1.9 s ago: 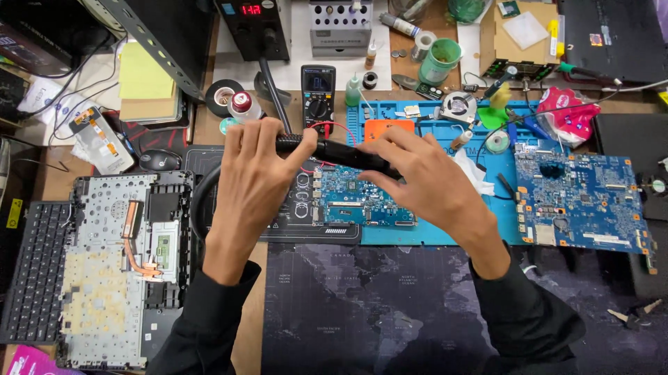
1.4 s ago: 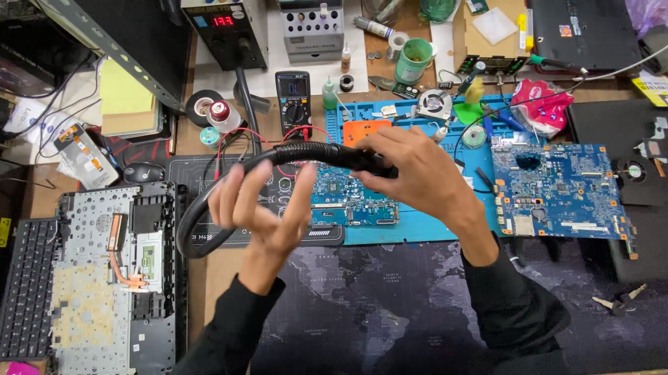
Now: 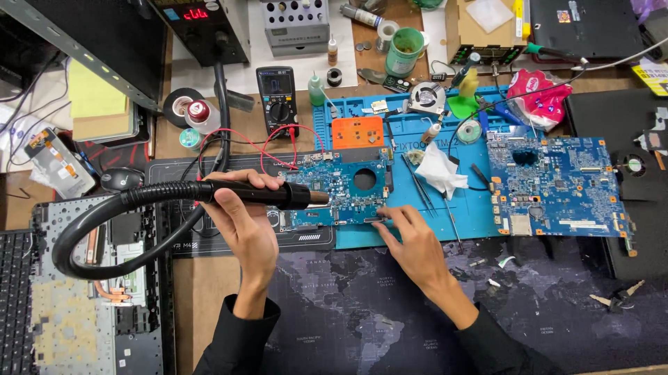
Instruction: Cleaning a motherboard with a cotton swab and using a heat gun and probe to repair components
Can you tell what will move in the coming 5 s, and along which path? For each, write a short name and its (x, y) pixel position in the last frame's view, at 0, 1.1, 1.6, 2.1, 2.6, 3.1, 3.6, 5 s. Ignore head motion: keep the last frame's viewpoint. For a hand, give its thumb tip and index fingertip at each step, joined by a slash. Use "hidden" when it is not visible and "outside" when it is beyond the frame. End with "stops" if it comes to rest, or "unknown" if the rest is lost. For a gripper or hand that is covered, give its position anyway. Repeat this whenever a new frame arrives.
black hot air gun with hose: (256, 194) (307, 173) (340, 152) (338, 154) (335, 157) (338, 157) (320, 149) (342, 161)
left hand: (220, 192)/(233, 179) (339, 157)/(330, 166) (382, 142)/(373, 173) (383, 141)/(373, 170) (378, 143)/(371, 170) (383, 145)/(375, 171) (341, 146)/(343, 149) (382, 147)/(373, 170)
right hand: (377, 225)/(378, 213) (415, 191)/(418, 179) (418, 187)/(417, 177) (406, 177)/(410, 163) (408, 179)/(414, 166) (408, 180)/(413, 168) (409, 178)/(413, 168) (402, 180)/(407, 169)

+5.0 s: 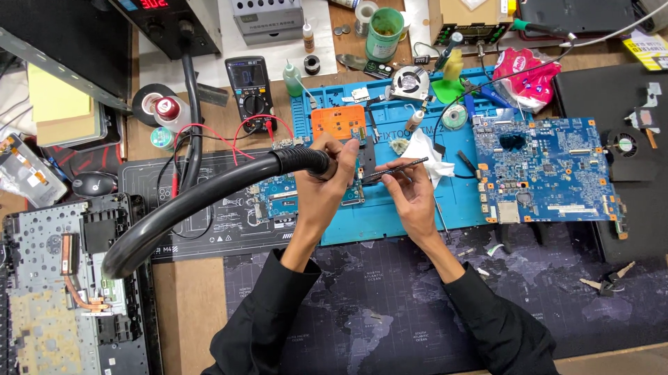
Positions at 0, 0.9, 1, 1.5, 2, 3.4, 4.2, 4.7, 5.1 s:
black hot air gun with hose: (315, 160) (322, 161) (325, 158) (318, 160) (320, 163) (303, 163) (305, 163) (294, 163) (294, 167)
black tweezers: (397, 169) (400, 168) (400, 167) (398, 169) (393, 172) (392, 173) (390, 183) stops
left hand: (356, 144)/(349, 169) (362, 144)/(356, 167) (363, 143)/(354, 165) (355, 143)/(348, 169) (360, 147)/(351, 172) (341, 144)/(337, 169) (346, 147)/(340, 173) (337, 144)/(333, 170) (336, 150)/(332, 173)
right hand: (384, 174)/(388, 164) (389, 172)/(394, 163) (390, 173)/(394, 164) (387, 175)/(391, 166) (382, 178)/(386, 169) (381, 179)/(386, 169) (378, 186)/(383, 178) stops

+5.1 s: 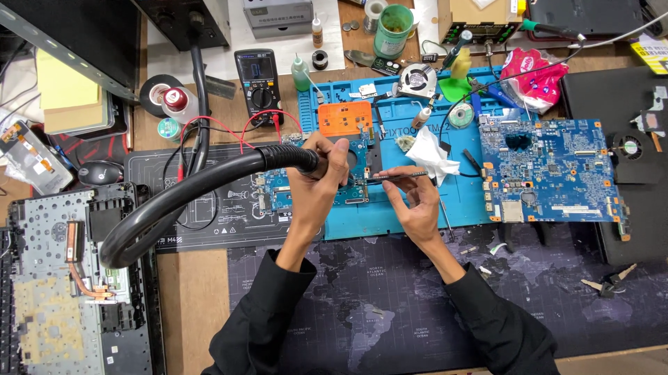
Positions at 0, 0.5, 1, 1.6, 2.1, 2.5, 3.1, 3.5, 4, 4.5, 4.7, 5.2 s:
black hot air gun with hose: (304, 159) (296, 156) (260, 152) (243, 153) (250, 154) (250, 153) (300, 152) (307, 154) (314, 153) (309, 152) (307, 153) (313, 155)
left hand: (345, 143)/(341, 166) (340, 137)/(338, 164) (279, 118)/(286, 145) (250, 116)/(258, 144) (259, 117)/(267, 144) (258, 115)/(266, 143) (343, 134)/(341, 162) (348, 137)/(345, 163) (354, 137)/(350, 163) stops

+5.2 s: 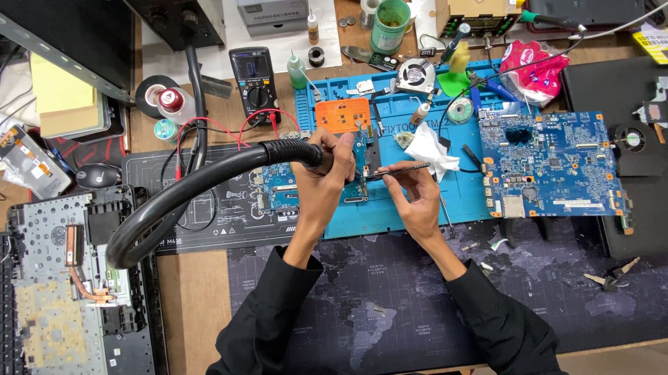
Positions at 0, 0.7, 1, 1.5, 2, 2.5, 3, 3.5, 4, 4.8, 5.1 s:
black hot air gun with hose: (309, 154) (304, 154) (301, 154) (312, 157) (305, 155) (326, 155) (333, 157) (333, 160) (327, 156) (325, 157) (325, 161)
left hand: (350, 136)/(347, 163) (345, 135)/(342, 163) (343, 136)/(341, 162) (352, 138)/(348, 165) (346, 137)/(344, 163) (365, 141)/(359, 166) (369, 142)/(362, 168) (372, 144)/(363, 169) (368, 141)/(360, 165) (364, 142)/(356, 167) (364, 147)/(357, 171)

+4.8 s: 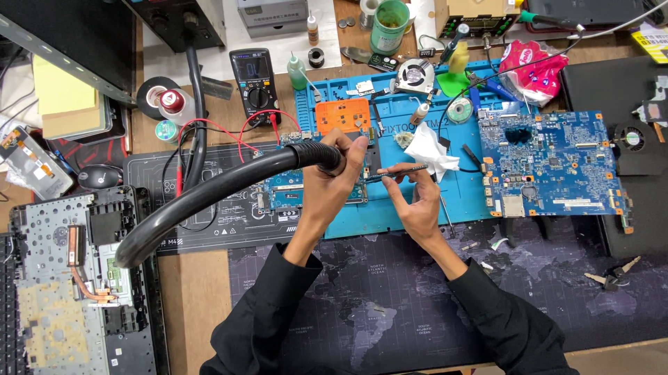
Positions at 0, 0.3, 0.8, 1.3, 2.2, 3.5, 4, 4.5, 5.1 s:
black hot air gun with hose: (326, 156) (326, 160) (324, 158) (323, 157) (321, 160) (327, 161) (323, 160) (313, 161) (269, 160)
black tweezers: (396, 174) (396, 174) (395, 174) (392, 178) (392, 177) (391, 177) (391, 176) (396, 175) (415, 158)
left hand: (364, 141)/(357, 166) (365, 145)/(358, 170) (364, 141)/(357, 167) (362, 142)/(356, 167) (361, 144)/(355, 168) (365, 144)/(359, 169) (362, 143)/(354, 167) (356, 143)/(351, 167) (309, 134)/(310, 162)
right hand: (384, 176)/(387, 171) (384, 175)/(387, 171) (382, 177)/(387, 172) (380, 180)/(385, 175) (379, 179)/(382, 174) (380, 179)/(383, 174) (378, 180)/(382, 174) (382, 178)/(387, 172) (398, 160)/(404, 155)

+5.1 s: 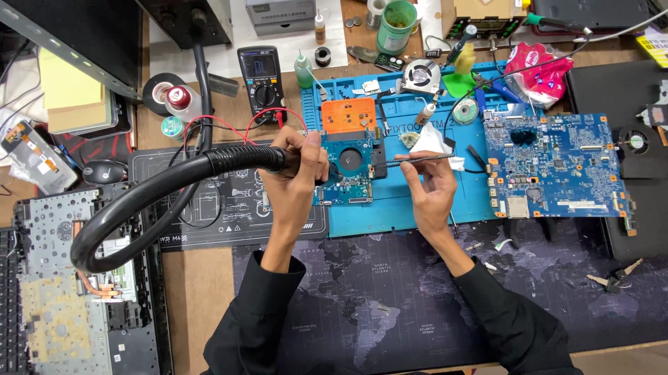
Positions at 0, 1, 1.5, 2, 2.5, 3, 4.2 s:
black hot air gun with hose: (276, 159) (293, 158) (301, 150) (304, 145) (299, 146) (296, 148) (311, 145)
black tweezers: (420, 159) (452, 106) (434, 88) (426, 82) (429, 80) (424, 84) (427, 163)
left hand: (316, 134)/(317, 161) (334, 133)/(333, 161) (343, 126)/(343, 153) (346, 124)/(339, 147) (340, 127)/(333, 148) (337, 129)/(328, 151) (355, 130)/(351, 155)
right hand: (403, 161)/(409, 156) (445, 108)/(450, 101) (425, 94)/(427, 89) (419, 89)/(419, 84) (422, 88)/(424, 79) (416, 91)/(424, 81) (412, 169)/(415, 162)

